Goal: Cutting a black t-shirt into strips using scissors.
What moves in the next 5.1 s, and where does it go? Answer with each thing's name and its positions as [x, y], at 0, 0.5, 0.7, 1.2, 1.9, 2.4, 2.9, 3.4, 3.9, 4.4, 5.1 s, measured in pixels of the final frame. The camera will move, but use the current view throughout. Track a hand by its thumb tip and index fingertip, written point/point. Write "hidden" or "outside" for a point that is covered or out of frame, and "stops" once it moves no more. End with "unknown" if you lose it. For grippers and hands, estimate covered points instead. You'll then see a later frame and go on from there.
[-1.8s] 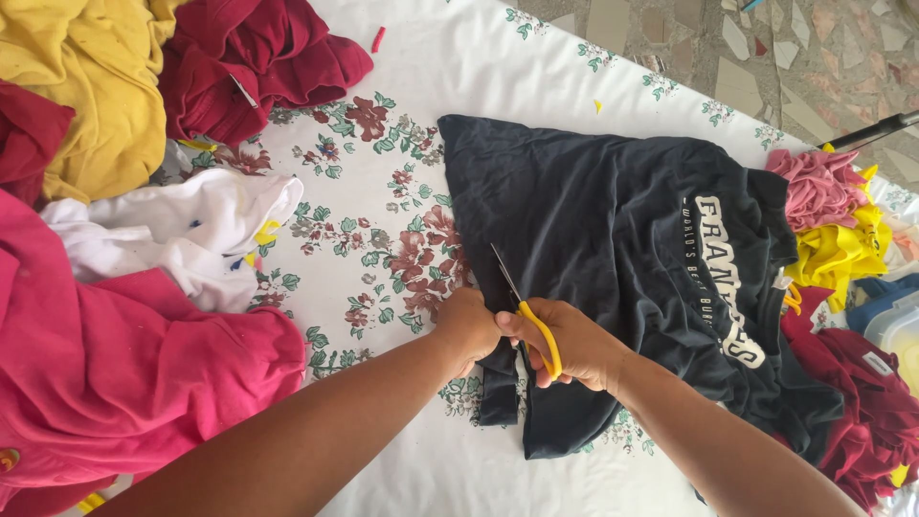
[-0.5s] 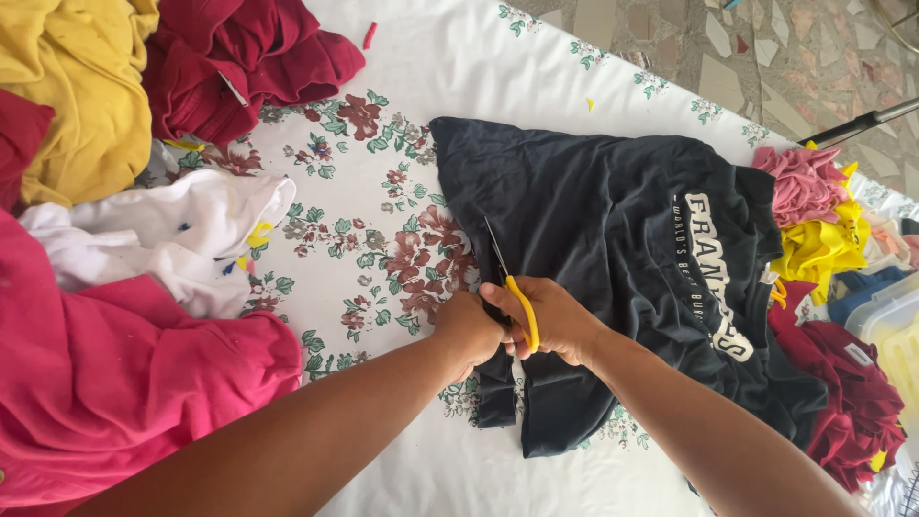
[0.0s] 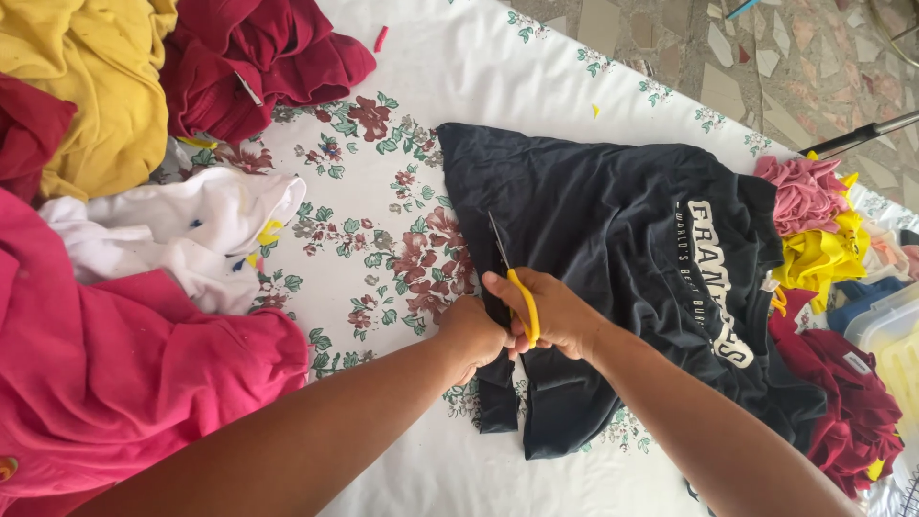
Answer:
yellow-handled scissors: [513, 274] [508, 268] [503, 272] [502, 255] [508, 262] [508, 260] [511, 257] [517, 256] [518, 253] stops
left hand: [518, 335]/[506, 325] [516, 355]/[507, 339] [528, 357]/[507, 338] [510, 343]/[509, 341] [499, 414]/[536, 370] [506, 432]/[538, 366] [514, 429]/[542, 368] [524, 434]/[550, 370] [528, 389]/[555, 343] [514, 392]/[549, 328] [517, 342]/[515, 345]
right hand: [487, 279]/[503, 305] [484, 270]/[501, 300] [479, 278]/[494, 303] [476, 257]/[491, 285] [488, 263]/[497, 300] [487, 263]/[500, 297] [488, 264]/[504, 294] [493, 262]/[510, 298] [496, 257]/[506, 290] [489, 247]/[502, 276] [504, 250]/[510, 280]

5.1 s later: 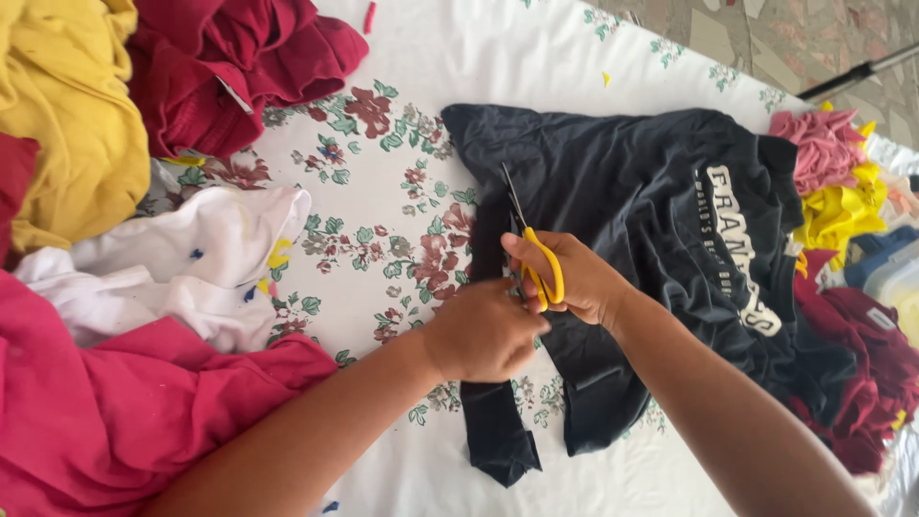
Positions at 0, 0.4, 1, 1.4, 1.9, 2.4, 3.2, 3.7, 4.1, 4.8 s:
yellow-handled scissors: [527, 233] [523, 250] [510, 250] [503, 243] [499, 244] [500, 237] [503, 224] [499, 218] [505, 228] [500, 206]
black printed t-shirt: [649, 237] [641, 241] [639, 238] [637, 239] [636, 240] [635, 241] [630, 242] [633, 250] [632, 248] [639, 238]
black fabric strip: hidden [451, 343] [441, 340] [432, 342] [425, 344] [423, 344] [410, 340] [405, 344] [407, 336] [417, 320]
left hand: [534, 337]/[531, 339] [490, 173]/[469, 190] [478, 185]/[465, 170] [479, 188]/[466, 176] [474, 187]/[468, 176] [482, 199]/[474, 181] [475, 207]/[465, 181] [480, 227]/[468, 192] [471, 152]/[457, 155] [477, 158]/[464, 135]
right hand: [510, 237]/[518, 267] [505, 258]/[499, 280] [486, 259]/[490, 284] [479, 254]/[486, 277] [471, 255]/[481, 278] [474, 242]/[486, 273] [476, 236]/[491, 259] [475, 227]/[493, 254] [482, 238]/[493, 261] [475, 215]/[482, 239]

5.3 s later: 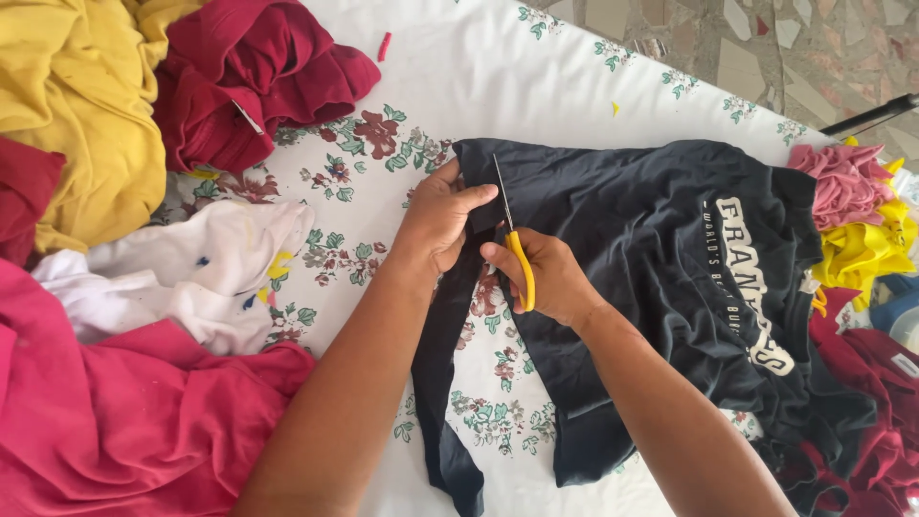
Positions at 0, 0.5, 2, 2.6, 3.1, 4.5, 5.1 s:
yellow-handled scissors: [513, 236] [514, 230] [504, 214] [498, 207] [535, 203] outside [856, 443]
black printed t-shirt: [655, 269] [656, 275] [650, 273] [641, 277] [653, 284] [703, 337] [703, 337]
black fabric strip: [438, 342] [440, 343] [437, 345] [434, 346] [423, 364] [796, 473] [763, 453]
left hand: [497, 191]/[483, 156] [501, 196]/[490, 170] [488, 169]/[485, 177] [485, 181]/[483, 179] [510, 198]/[500, 211] [714, 482]/[748, 463] [717, 476]/[748, 461]
right hand: [486, 248]/[500, 267] [486, 245]/[503, 265] [476, 225]/[492, 251] [470, 220]/[485, 247] [483, 226]/[505, 205] [901, 490]/[916, 504] [794, 420]/[865, 444]

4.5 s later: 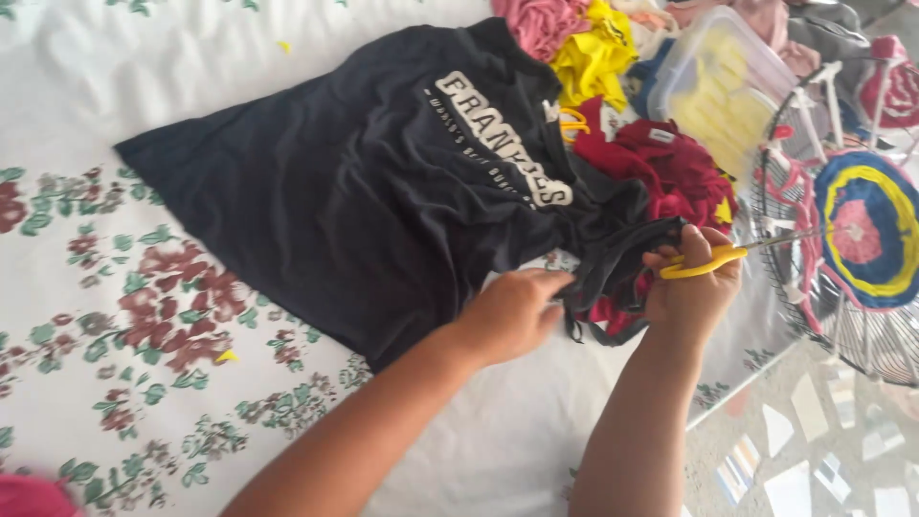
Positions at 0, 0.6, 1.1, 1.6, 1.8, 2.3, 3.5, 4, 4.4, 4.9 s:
yellow-handled scissors: [735, 251] [649, 214] [467, 235] [510, 218] [515, 220] [503, 229] [413, 101] [403, 138] [460, 271] [471, 273]
black printed t-shirt: [385, 190] [385, 190] [385, 190] [392, 198] [375, 179] [349, 144] [332, 187] [312, 181] [313, 189] [317, 188]
black fabric strip: [617, 266] [588, 265] hidden hidden hidden hidden hidden hidden hidden hidden
left hand: [553, 313]/[573, 281] [562, 306]/[576, 279] [281, 187]/[235, 194] [244, 199]/[230, 194] [179, 142]/[172, 137] [93, 78]/[92, 69] [310, 416]/[296, 418] [275, 244]/[246, 196] [235, 193]/[199, 148] [157, 141]/[144, 141]
right hand: [698, 231]/[713, 236] [601, 223]/[655, 210] [451, 271]/[469, 230] [485, 248]/[516, 217] [491, 248]/[519, 217] [493, 253]/[507, 213] [414, 136]/[422, 98] [377, 162]/[403, 112] [458, 273]/[443, 247] [464, 268]/[451, 242]

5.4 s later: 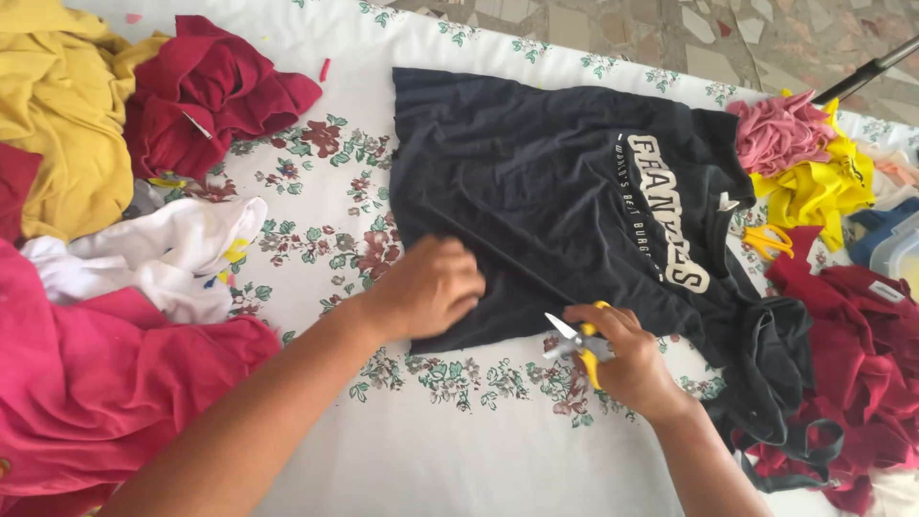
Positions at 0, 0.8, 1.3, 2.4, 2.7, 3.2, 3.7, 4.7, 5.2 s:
yellow-handled scissors: [582, 342] [529, 346] [630, 279] [660, 296] [637, 297] [668, 326] [653, 328] [642, 332] [638, 338]
black printed t-shirt: [560, 213] [553, 221] [550, 229] [553, 226] [553, 227] [556, 230] [561, 238] stops
left hand: [473, 302]/[471, 296] [430, 365]/[417, 365] [398, 406]/[437, 279] [420, 380]/[447, 249] [473, 355]/[462, 225] [434, 256]/[421, 201] [409, 396]/[422, 270] [421, 405]/[444, 264] [429, 379]/[432, 268]
right hand: [573, 353]/[569, 314] [531, 378]/[516, 327] [606, 322]/[633, 267] [649, 331]/[670, 294] [625, 330]/[644, 286] [656, 355]/[673, 311] [629, 352]/[663, 309] [619, 351]/[649, 309] [618, 351]/[645, 311]

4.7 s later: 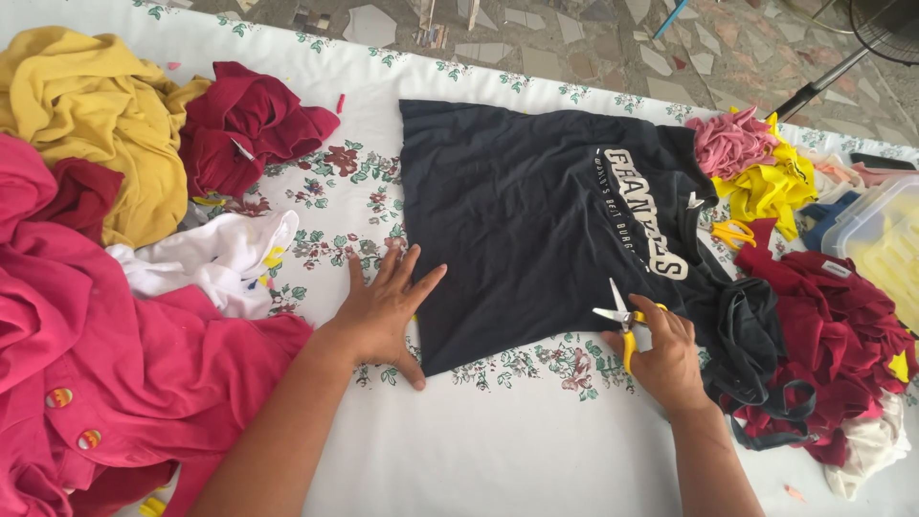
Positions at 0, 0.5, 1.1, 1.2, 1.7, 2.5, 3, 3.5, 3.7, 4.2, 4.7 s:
yellow-handled scissors: [627, 319] [624, 324] [621, 321] [627, 321] [656, 311] [544, 330] [426, 382] [440, 352] [439, 347] [450, 355] [506, 334]
left hand: [430, 390]/[444, 265] [436, 368]/[433, 270] [431, 381]/[440, 278] [429, 388]/[441, 280] [416, 360]/[423, 262] [430, 338]/[420, 371] [409, 345]/[417, 335] [410, 325]/[416, 324] [422, 306]/[455, 350] [460, 334]/[458, 322] [466, 341]/[466, 335]
right hand: [609, 339]/[631, 297] [608, 339]/[628, 299] [611, 342]/[627, 301] [616, 341]/[633, 303] [669, 346]/[665, 303] [557, 348]/[544, 310] [444, 373]/[426, 353] [461, 363]/[453, 328] [454, 351]/[455, 324] [470, 376]/[460, 333] [480, 380]/[497, 333]

